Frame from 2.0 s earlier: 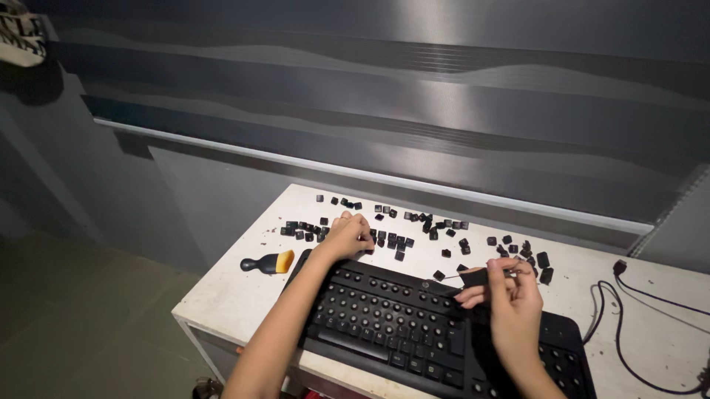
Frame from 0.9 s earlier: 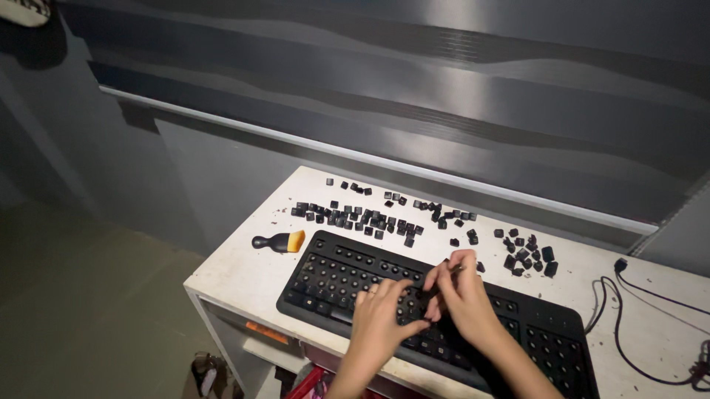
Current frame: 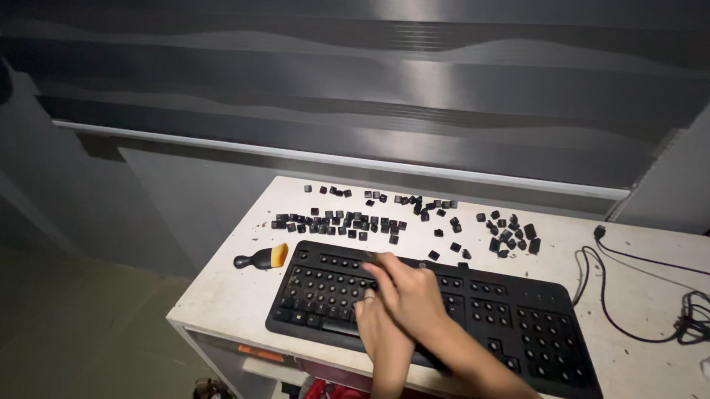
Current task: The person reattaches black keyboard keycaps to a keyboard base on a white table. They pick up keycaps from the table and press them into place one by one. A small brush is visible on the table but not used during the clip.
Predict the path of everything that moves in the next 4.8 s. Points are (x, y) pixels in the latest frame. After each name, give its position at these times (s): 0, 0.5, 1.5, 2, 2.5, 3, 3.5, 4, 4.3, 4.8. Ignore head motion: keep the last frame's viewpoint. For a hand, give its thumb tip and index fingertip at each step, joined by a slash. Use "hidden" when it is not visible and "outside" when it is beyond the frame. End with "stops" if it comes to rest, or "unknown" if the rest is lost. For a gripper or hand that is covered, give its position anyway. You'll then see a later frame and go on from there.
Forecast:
black wire keycap puller: (411, 277) (426, 273) (437, 286) (420, 285) (420, 287) (413, 277) (406, 267) (425, 288) (423, 290) hidden
left hand: (410, 299)/(402, 302) (426, 298)/(405, 293) (380, 311)/(380, 286) (419, 315)/(396, 284) (420, 318)/(390, 276) (411, 311)/(399, 295) (421, 315)/(402, 307) (428, 317)/(391, 290) (427, 316)/(389, 284) (423, 316)/(401, 298)
right hand: (370, 269)/(376, 264) (426, 244)/(431, 248) (445, 265)/(443, 269) (419, 269)/(424, 273) (420, 273)/(425, 279) (381, 283)/(390, 280) (406, 242)/(414, 244) (428, 262)/(427, 263) (418, 271)/(423, 279) (399, 291)/(405, 285)

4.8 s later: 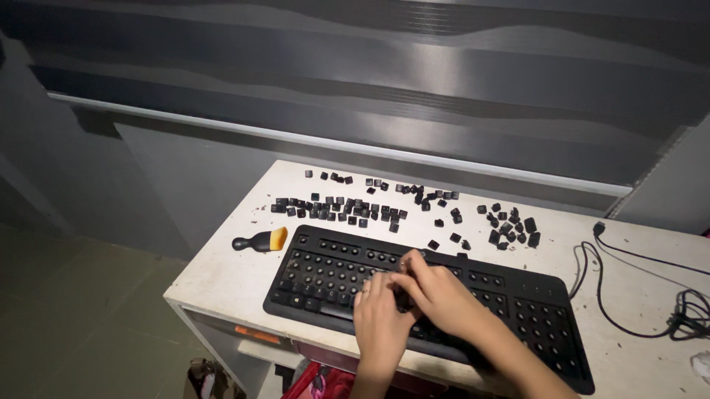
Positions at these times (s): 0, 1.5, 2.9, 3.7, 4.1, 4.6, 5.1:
black wire keycap puller: hidden (402, 259) (447, 262) (493, 241) (486, 245) (486, 247) (465, 273)
black keycap: hidden hidden (410, 282) (382, 218) (379, 222) (375, 227) (373, 226)
left hand: (421, 302)/(400, 283) (408, 301)/(396, 283) (416, 290)/(410, 272) (385, 224)/(388, 214) (379, 220)/(380, 218) (376, 218)/(378, 221) (447, 325)/(430, 267)
right hand: (399, 277)/(405, 271) (399, 236)/(400, 225) (467, 245)/(459, 248) (524, 231)/(511, 234) (515, 234)/(503, 236) (515, 234)/(503, 236) (473, 256)/(474, 241)

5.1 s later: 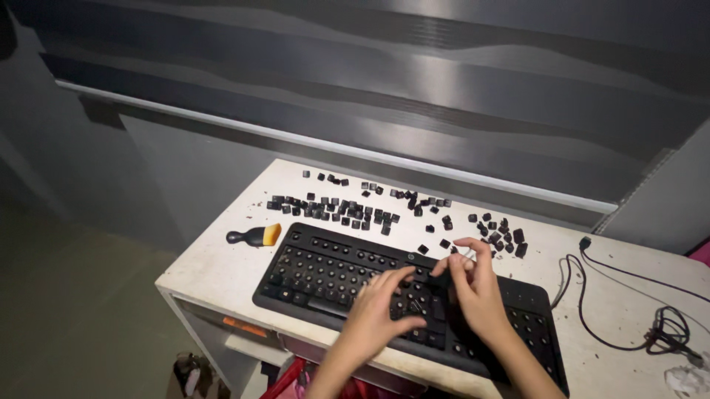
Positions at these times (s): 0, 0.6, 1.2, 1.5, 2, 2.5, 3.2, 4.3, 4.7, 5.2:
black wire keycap puller: (446, 277) (427, 282) (383, 260) (370, 253) (427, 271) (442, 274) stops
black keycap: hidden hidden hidden hidden hidden (406, 294) (405, 294) (401, 287) (392, 284) (384, 269)
left hand: (425, 326)/(412, 269) (426, 315)/(409, 287) (411, 297)/(406, 295) (414, 293)/(412, 296) (428, 308)/(413, 291) (414, 301)/(406, 285) (408, 301)/(409, 283) (403, 306)/(402, 280) (403, 289)/(399, 282) (380, 263)/(391, 266)
right hand: (455, 261)/(457, 246) (430, 275)/(432, 269) (378, 269)/(387, 261) (367, 260)/(377, 263) (436, 246)/(436, 255) (466, 254)/(452, 261) (455, 257)/(443, 265) (462, 252)/(452, 259) (456, 257)/(448, 263) (458, 257)/(452, 267)

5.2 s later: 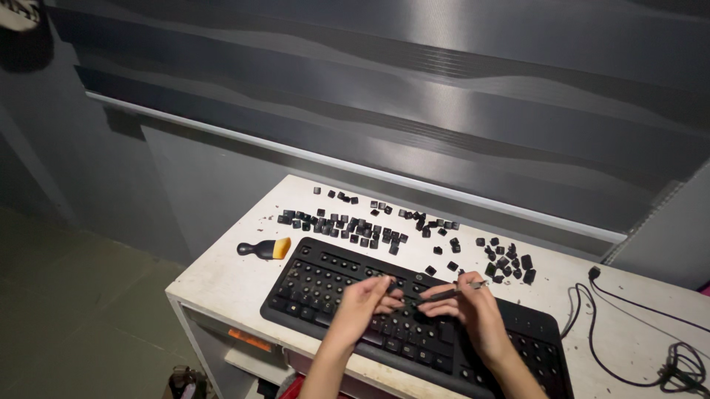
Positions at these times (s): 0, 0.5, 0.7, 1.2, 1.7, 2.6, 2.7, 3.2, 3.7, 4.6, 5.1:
black wire keycap puller: (444, 294) (466, 286) (478, 272) (501, 257) (530, 291) (500, 298) (496, 300) (494, 309) (484, 322) (446, 313) (435, 323)
black keycap: (392, 286) (382, 232) (385, 236) (391, 243) (396, 250) (392, 254) stops
left hand: (387, 281)/(398, 284) (387, 243)/(388, 226) (387, 251)/(387, 240) (389, 253)/(391, 240) (384, 249)/(392, 243) (437, 285)/(430, 274) (456, 329)/(446, 306) (469, 353)/(449, 311) (420, 355)/(418, 333) (389, 338)/(396, 317) (388, 339)/(394, 317)
right hand: (465, 277)/(459, 287) (492, 269)/(482, 281) (504, 255)/(490, 265) (530, 235)/(520, 243) (560, 275)/(550, 279) (508, 288)/(506, 286) (512, 284)/(512, 280) (505, 297)/(506, 286) (488, 318)/(493, 308) (450, 309)/(460, 294) (438, 318)/(454, 308)

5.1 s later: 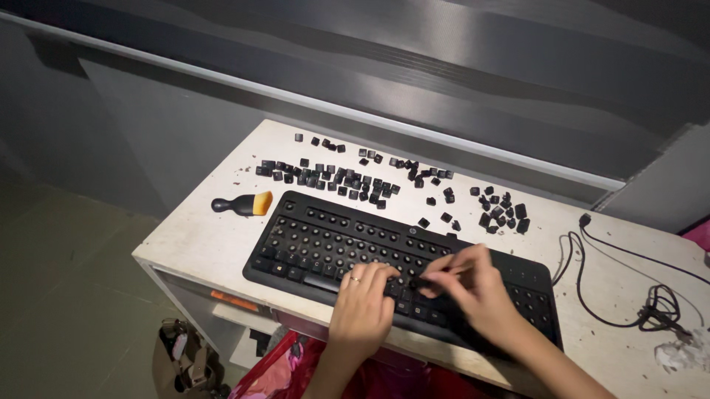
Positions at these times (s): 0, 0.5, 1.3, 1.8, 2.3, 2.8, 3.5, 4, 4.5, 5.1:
black wire keycap puller: (435, 278) (414, 278) (429, 258) (437, 246) (470, 230) (482, 219) (476, 222) (462, 250) (436, 266) (423, 279)
black keycap: hidden hidden hidden hidden (395, 287) (373, 203) stops
left hand: (386, 296)/(392, 273) (417, 299)/(404, 280) (413, 265)/(405, 259) (428, 287)/(404, 263) (402, 295)/(399, 282) (373, 205)/(377, 196) (374, 207)/(377, 201) (396, 256)/(384, 221) stops
right hand: (438, 273)/(455, 263) (413, 269)/(412, 263) (398, 237)/(400, 229) (446, 225)/(447, 231) (485, 216)/(481, 220) (500, 208)/(492, 210) (497, 209)/(488, 211) (474, 228)/(475, 226) (444, 253)/(447, 250) (422, 277)/(428, 270)

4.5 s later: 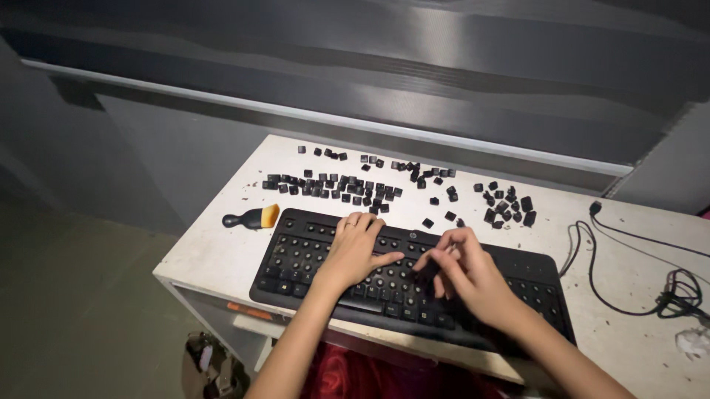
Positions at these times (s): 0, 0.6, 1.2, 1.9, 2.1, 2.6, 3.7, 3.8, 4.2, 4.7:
black wire keycap puller: (433, 267) (420, 281) (418, 281) (403, 270) hidden hidden (442, 224) stops
left hand: (401, 258)/(379, 224) (398, 260)/(380, 227) (365, 274)/(384, 250) (397, 312)/(393, 287) (407, 295)/(398, 284) (404, 284)/(397, 280) (362, 215)/(355, 208) (361, 218)/(354, 210) (356, 220)/(361, 206) (360, 208)/(362, 202)
right hand: (439, 253)/(442, 250) (419, 279)/(424, 271) (422, 277)/(428, 266) (401, 261)/(402, 240) (376, 270)/(378, 252) (375, 229)/(380, 218) (461, 202)/(464, 201) stops

